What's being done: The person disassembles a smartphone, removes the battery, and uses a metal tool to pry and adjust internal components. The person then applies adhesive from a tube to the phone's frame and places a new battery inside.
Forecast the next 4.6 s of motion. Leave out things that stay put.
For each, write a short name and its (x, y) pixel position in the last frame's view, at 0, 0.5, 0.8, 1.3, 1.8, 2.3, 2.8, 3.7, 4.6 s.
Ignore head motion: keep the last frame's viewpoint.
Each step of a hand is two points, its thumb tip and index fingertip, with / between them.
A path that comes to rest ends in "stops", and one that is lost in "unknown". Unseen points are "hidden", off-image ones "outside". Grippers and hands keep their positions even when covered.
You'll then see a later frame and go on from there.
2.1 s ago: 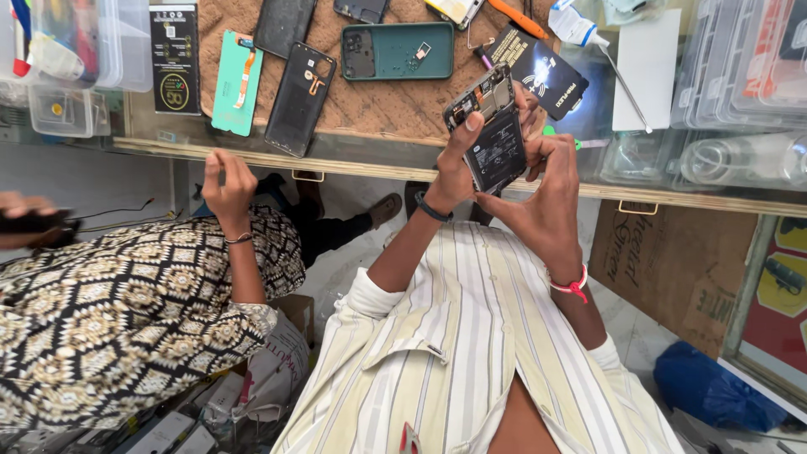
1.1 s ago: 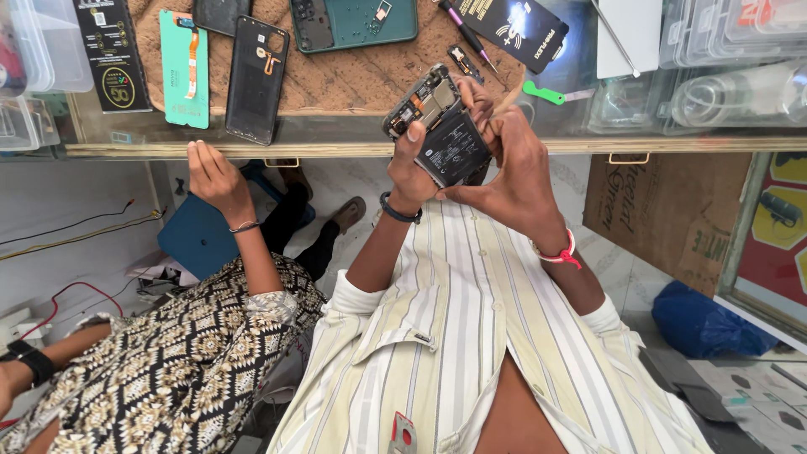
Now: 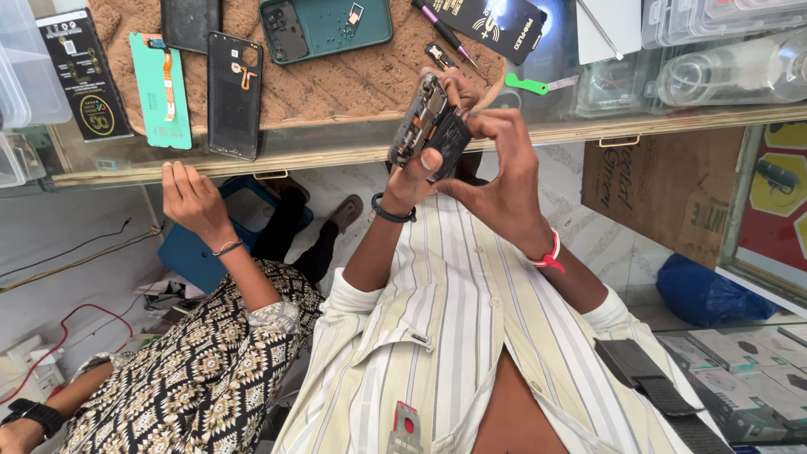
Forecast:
opened smartphone with exposed battery: (430, 129) (442, 134) (446, 129) (460, 126) (450, 158) (436, 188) (456, 188) (461, 206) (431, 211)
left hand: (431, 159)/(452, 104) (432, 153)/(467, 111) (434, 144)/(471, 95) (465, 180)/(483, 101) (400, 212)/(469, 110) (387, 263)/(458, 130) (362, 314)/(429, 187) (341, 272)/(392, 183) (383, 201)/(430, 161)
right hand: (432, 185)/(471, 128) (436, 194)/(481, 126) (433, 188)/(490, 137) (454, 193)/(487, 136) (440, 215)/(453, 122) (433, 194)/(465, 130) (464, 153)/(516, 162) (473, 145)/(503, 204) (455, 187)/(451, 188)

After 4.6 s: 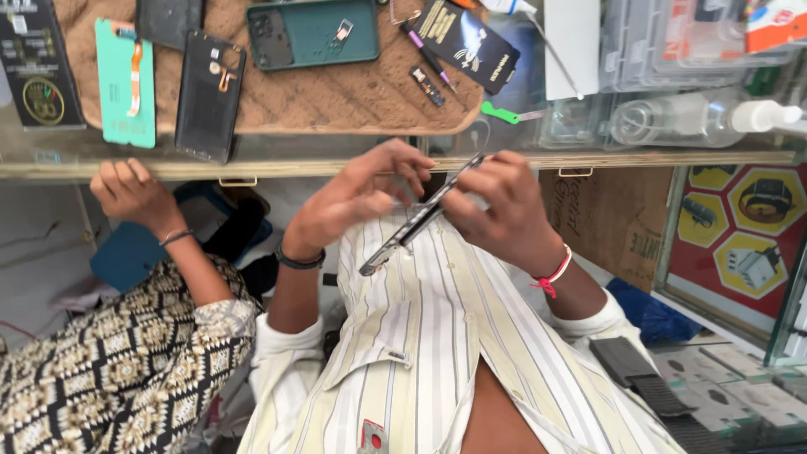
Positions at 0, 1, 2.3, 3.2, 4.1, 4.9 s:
opened smartphone with exposed battery: (422, 216) (434, 223) (446, 233) (445, 241) (466, 202) (455, 187)
left hand: (385, 202)/(426, 165) (440, 202)/(462, 182) (460, 199)/(476, 181) (461, 210)/(472, 197) (441, 202)/(470, 179) (427, 216)/(439, 162)
right hand: (445, 194)/(446, 194) (465, 207)/(446, 188) (487, 211)/(469, 196) (492, 213)/(470, 207) (522, 196)/(579, 142) (567, 71)/(582, 66)

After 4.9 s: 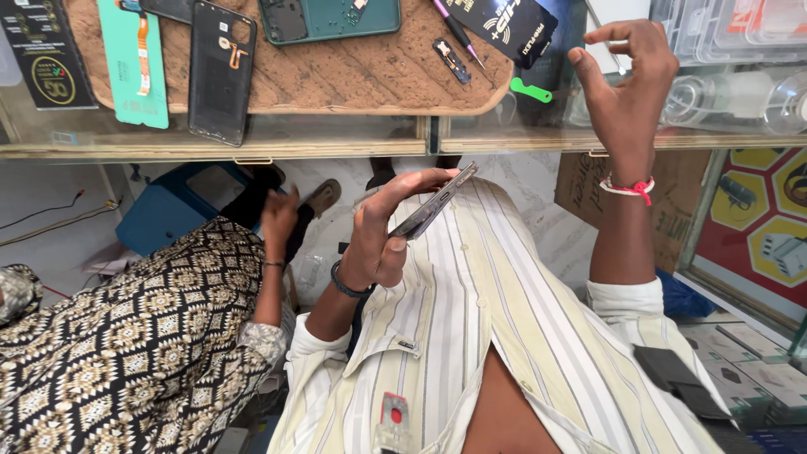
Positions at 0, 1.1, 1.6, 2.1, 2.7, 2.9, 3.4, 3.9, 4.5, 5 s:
opened smartphone with exposed battery: (432, 204) (391, 96) (421, 105) (432, 99) (426, 96) (426, 99) (426, 101) (428, 103) (429, 102) (434, 108)
black HD+ screen protector card: (507, 23) outside outside (555, 20) stops
clear spray bottle: (738, 102) (738, 102) (738, 102) (738, 102) (656, 114) (635, 113) (630, 96) (628, 96) (696, 106) (723, 108)
left hand: (402, 235)/(416, 178) (350, 100)/(399, 63) (389, 91)/(440, 78) (405, 81)/(447, 70) (397, 81)/(440, 68) (395, 83)/(440, 69) (395, 86)/(444, 77) (396, 87)/(445, 75) (399, 85)/(448, 76) (406, 86)/(455, 82)
right hand: (578, 57)/(595, 52) (556, 45)/(566, 40) (551, 37)/(588, 9) (804, 98)/outside (677, 85)/(693, 61) (632, 60)/(640, 34) (619, 46)/(622, 29) (616, 54)/(620, 33) (730, 89)/(782, 63) (770, 129)/outside

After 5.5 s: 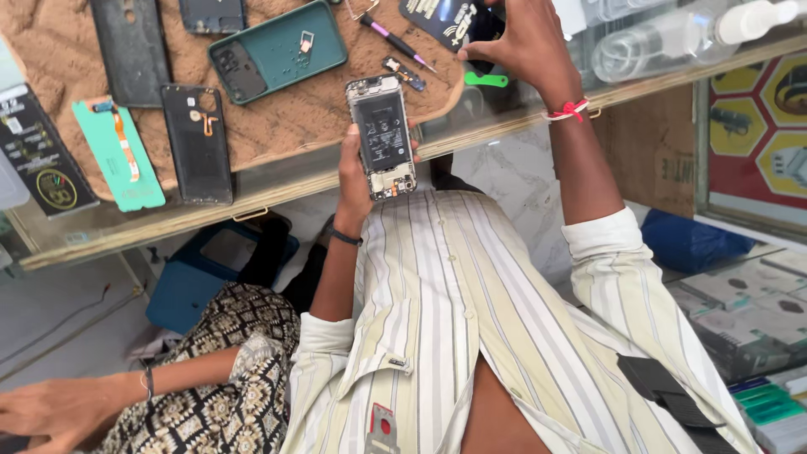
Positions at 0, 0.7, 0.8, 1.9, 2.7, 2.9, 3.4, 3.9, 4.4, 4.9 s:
opened smartphone with exposed battery: (382, 136) (418, 201) (426, 220) (438, 232) (450, 239) (452, 237) (458, 235) (460, 234) (455, 233) (451, 237)
black HD+ screen protector card: (486, 38) (512, 65) (532, 88) (556, 153) (562, 189) (562, 185) (580, 180) (582, 188) (577, 186) (542, 177)
left hand: (351, 124)/(394, 106) (386, 195)/(423, 170) (394, 222)/(430, 192) (404, 242)/(440, 208) (421, 246)/(460, 224) (421, 245)/(460, 222) (431, 242)/(467, 226) (431, 241)/(466, 223) (425, 242)/(463, 219) (419, 247)/(459, 219)

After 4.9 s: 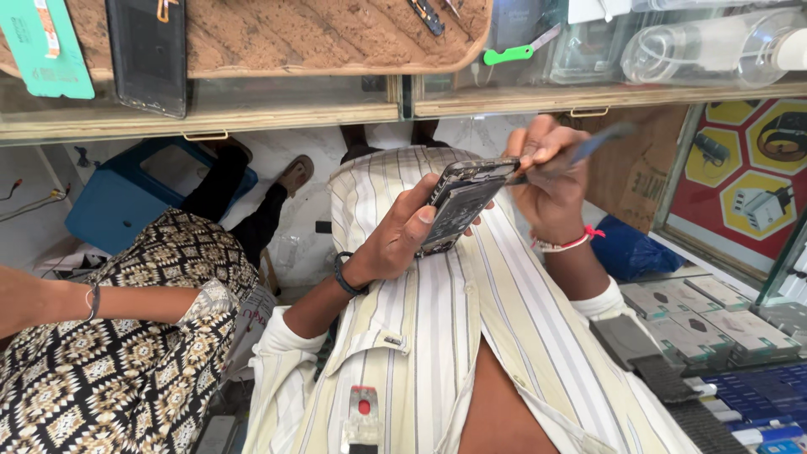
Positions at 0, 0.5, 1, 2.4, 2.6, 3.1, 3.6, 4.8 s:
opened smartphone with exposed battery: (462, 204) (457, 205) (457, 203) (353, 36) (329, 28) outside outside outside
black HD+ screen protector card: (570, 154) (569, 182) (616, 142) outside stops
left hand: (426, 210)/(472, 185) (423, 213)/(466, 187) (418, 210)/(459, 176) outside outside (261, 1)/outside outside outside
right hand: (546, 176)/(539, 159) (524, 183)/(536, 167) (552, 141)/(562, 131) outside outside outside outside outside

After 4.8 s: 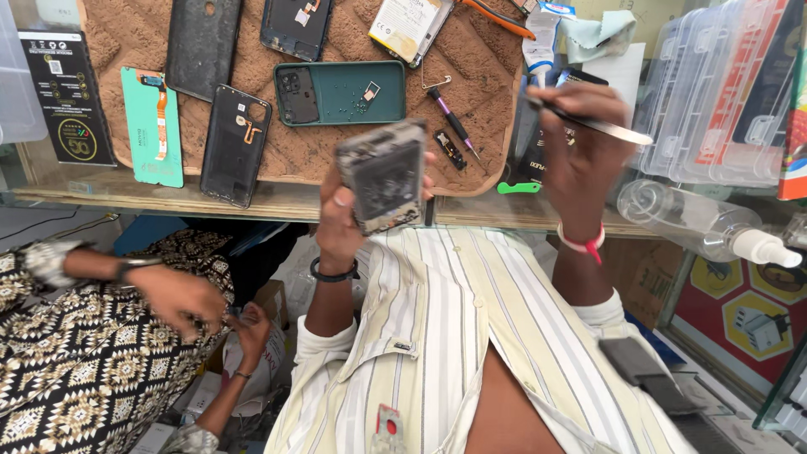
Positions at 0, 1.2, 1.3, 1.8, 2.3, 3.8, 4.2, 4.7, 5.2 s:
opened smartphone with exposed battery: (383, 177) (384, 136) (383, 132) (391, 141) (373, 157) (78, 226) (62, 256) (151, 290) (29, 244)
black HD+ screen protector card: (565, 107) (565, 107) (565, 107) (565, 107) (565, 107) (565, 107) (536, 98) (554, 113) (466, 164)
dark metal tweezers: (590, 120) (529, 64) (543, 62) (509, 85) (498, 114) (495, 129) (520, 175) stops
left hand: (353, 191)/(395, 139) (359, 133)/(391, 107) (358, 133)/(390, 107) (364, 136)/(401, 110) (351, 144)/(389, 116) (32, 229)/(38, 183) (10, 244)/(50, 211) (60, 222)/(90, 196) (426, 167)/(427, 153)
right hand: (542, 121)/(563, 108) (529, 74)/(537, 73) (542, 75)/(550, 74) (502, 90)/(514, 85) (506, 101)/(516, 95) (465, 92)/(483, 80) (520, 134)/(555, 129) (557, 149)/(571, 148) (583, 204)/(622, 206)

